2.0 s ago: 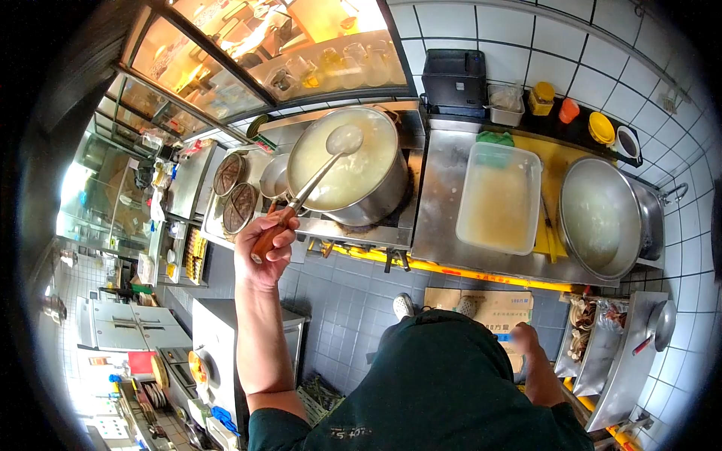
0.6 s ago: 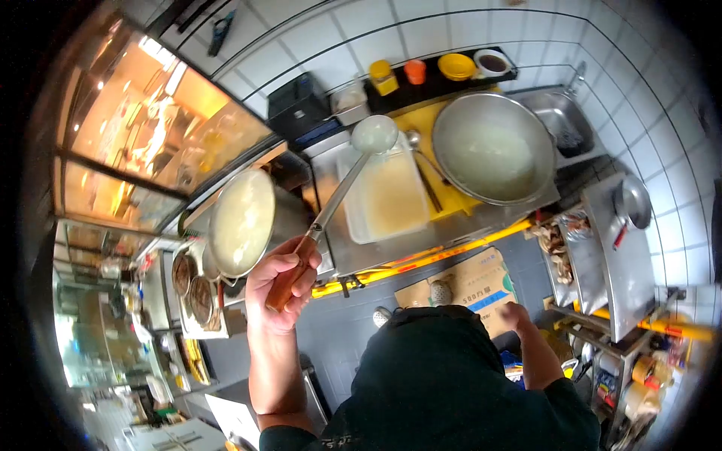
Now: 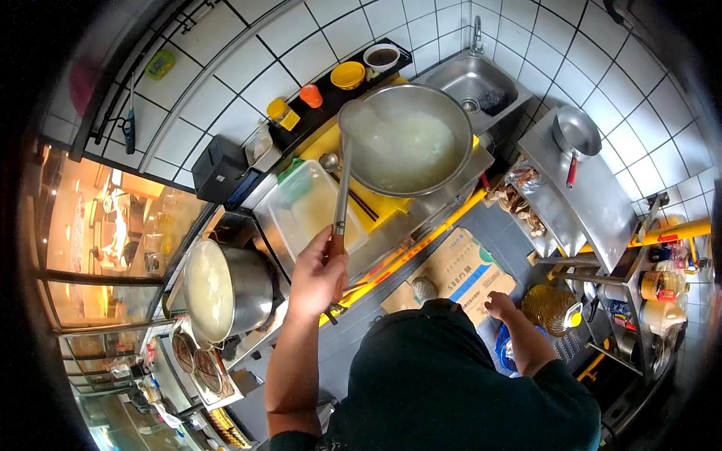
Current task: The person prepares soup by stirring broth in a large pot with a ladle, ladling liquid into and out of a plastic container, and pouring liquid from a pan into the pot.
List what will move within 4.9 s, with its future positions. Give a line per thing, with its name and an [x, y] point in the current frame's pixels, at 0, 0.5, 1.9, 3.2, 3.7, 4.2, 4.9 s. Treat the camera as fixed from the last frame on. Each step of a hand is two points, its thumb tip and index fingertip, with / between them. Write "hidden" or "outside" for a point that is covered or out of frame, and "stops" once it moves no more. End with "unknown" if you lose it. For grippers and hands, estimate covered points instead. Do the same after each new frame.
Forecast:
long steel ladle with wooden handle: [344, 184] [323, 212] [190, 334] [190, 306] [274, 238] [354, 206] [185, 338]
left hand: [348, 258]/[343, 230] [318, 307]/[311, 275] [192, 364]/[197, 355] [183, 359]/[193, 342] [246, 304]/[266, 282] [351, 278]/[344, 244] [219, 369]/[207, 356]
right hand: [485, 303]/[489, 297] [473, 290]/[476, 286] [446, 296]/[449, 289] [452, 287]/[455, 280] [476, 289]/[480, 283] [479, 304]/[482, 295] [446, 289]/[448, 282]

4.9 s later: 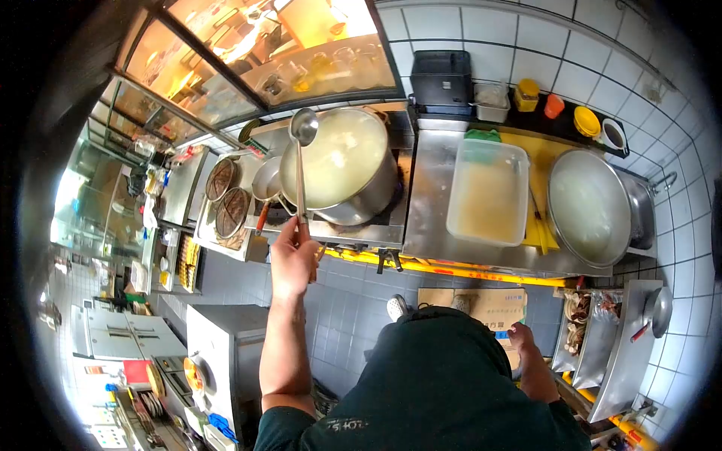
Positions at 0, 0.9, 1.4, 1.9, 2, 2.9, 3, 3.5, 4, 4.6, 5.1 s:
long steel ladle with wooden handle: [301, 180] [291, 176] [300, 176] [300, 180] [303, 180] [573, 209] [583, 221] [556, 221] [305, 170] [308, 177] [309, 175]
left hand: [314, 244]/[305, 218] [298, 213]/[296, 196] [273, 199]/[284, 196] [265, 207]/[280, 204] [266, 209]/[281, 206] [533, 240]/[538, 232] [555, 260]/[556, 243] [486, 281]/[513, 253] [315, 232]/[308, 204] [292, 203]/[300, 197] [272, 205]/[288, 202]
right hand: [508, 332]/[513, 328] [501, 334]/[505, 329] [502, 336]/[505, 331] [503, 333]/[507, 330] [503, 333]/[507, 329] [510, 355]/[515, 351] [513, 358]/[518, 355] [509, 353]/[510, 354] [494, 350]/[499, 353] [491, 349]/[496, 354] [496, 346]/[502, 351]

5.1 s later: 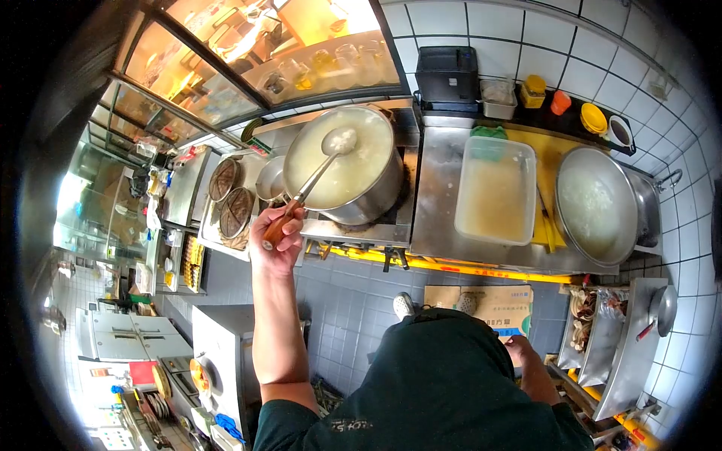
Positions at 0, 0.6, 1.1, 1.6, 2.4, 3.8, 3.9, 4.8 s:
long steel ladle with wooden handle: [315, 177] [313, 182] [330, 171] [459, 169] [593, 222] [299, 227] [299, 225] [417, 267]
left hand: [277, 208]/[294, 204] [273, 217]/[290, 213] [283, 210]/[300, 208] [396, 217]/[421, 208] [562, 272]/[569, 246] [322, 311]/[303, 280] [320, 310]/[302, 279] [362, 335]/[386, 304]
right hand: [504, 344]/[509, 350] [508, 341]/[513, 346] [510, 339]/[513, 342] [514, 343]/[517, 348] [515, 365]/[516, 367] [520, 233]/[512, 236] [523, 235]/[515, 241] [526, 236]/[517, 237]

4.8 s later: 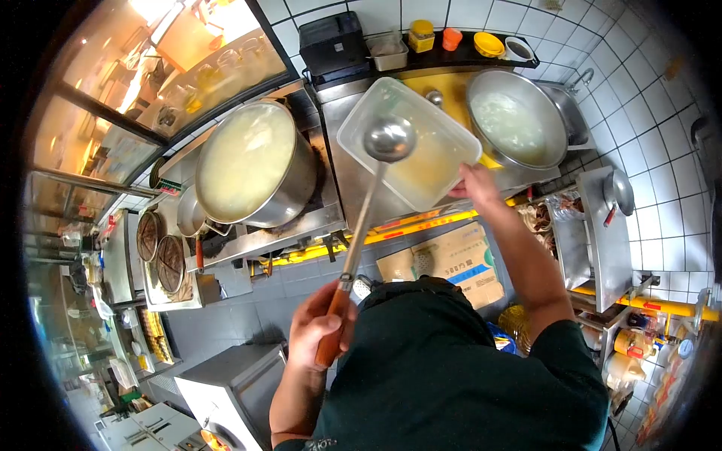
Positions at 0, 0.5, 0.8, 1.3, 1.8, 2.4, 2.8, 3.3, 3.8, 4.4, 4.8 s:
long steel ladle with wooden handle: [362, 225] [417, 222] [428, 216] [385, 186] [390, 189] [436, 152] [491, 109] [552, 146] [559, 143] stops
clear rectangular plastic container: [408, 144] [418, 136] [427, 134] [430, 135] [430, 126] [464, 102] [539, 84] [571, 87] [571, 86] stops
left hand: [337, 321]/[346, 279] [379, 271]/[405, 262] [390, 269]/[415, 258] [361, 280]/[361, 230] [363, 294]/[362, 242] [402, 281]/[402, 213] [477, 169]/[466, 137] [538, 168]/[532, 166] [547, 160]/[540, 163] stops
right hand: [459, 165]/[449, 169] [460, 172]/[451, 175] [466, 171]/[457, 175] [475, 169]/[465, 172] [469, 169]/[460, 169] [497, 153]/[487, 148] [562, 132]/[553, 127] [586, 134]/[581, 128] [585, 134]/[584, 127] [590, 131]/[589, 123] [591, 129]/[590, 122]

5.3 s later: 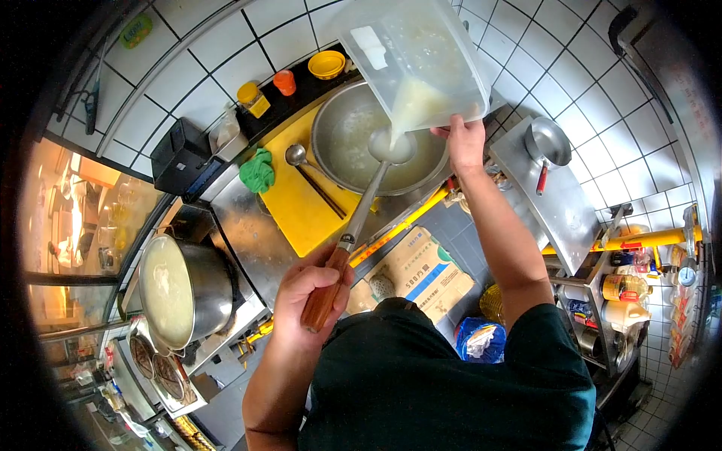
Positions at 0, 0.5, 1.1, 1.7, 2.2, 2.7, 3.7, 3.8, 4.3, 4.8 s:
long steel ladle with wooden handle: [362, 210] [360, 213] [355, 216] [350, 221] [298, 245] [162, 331] [159, 372] [160, 366] [156, 358] [148, 370]
clear rectangular plastic container: [413, 61] [413, 59] [412, 60] [428, 62] [414, 70] [302, 141] [274, 248] [276, 249] [288, 252] [290, 252]
left hand: [328, 270]/[348, 253] [326, 278]/[345, 252] [323, 282]/[342, 254] [319, 286]/[337, 257] [270, 316]/[293, 284] [174, 385]/[177, 360] [176, 399]/[173, 385] [184, 395]/[177, 380] [199, 407]/[181, 391] [189, 415]/[169, 403]
right hand: [456, 113]/[453, 102] [457, 114]/[454, 102] [453, 114]/[450, 102] [456, 105]/[449, 102] [464, 111]/[454, 111] [407, 168]/[400, 173] [329, 261]/[326, 264] [330, 260]/[327, 264] [344, 266]/[339, 270] [347, 268]/[343, 271]

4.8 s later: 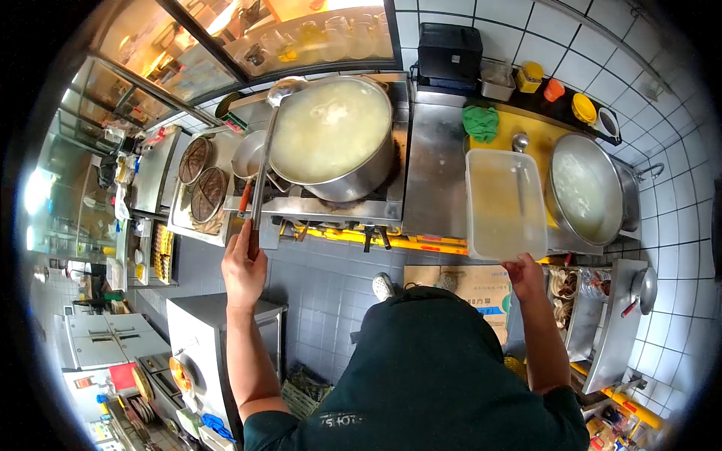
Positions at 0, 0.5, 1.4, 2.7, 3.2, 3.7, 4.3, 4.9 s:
long steel ladle with wooden handle: [263, 167] [260, 177] [268, 139] [255, 157] [267, 170] [267, 170] [249, 158] [253, 157]
clear rectangular plastic container: [505, 205] [501, 187] stops
left hand: [257, 250]/[249, 220] [255, 257]/[248, 229] [232, 185]/[239, 165] [223, 166]/[231, 159] [238, 170]/[248, 170] [215, 191]/[232, 194] [208, 199]/[219, 193] [214, 202]/[221, 191]
right hand: [520, 253]/[513, 252] [515, 231]/[505, 233] [468, 316]/[468, 320] [371, 267]/[377, 265] [366, 272]/[373, 272] [383, 285]/[388, 281] [368, 280]/[374, 274] [365, 257]/[368, 263]

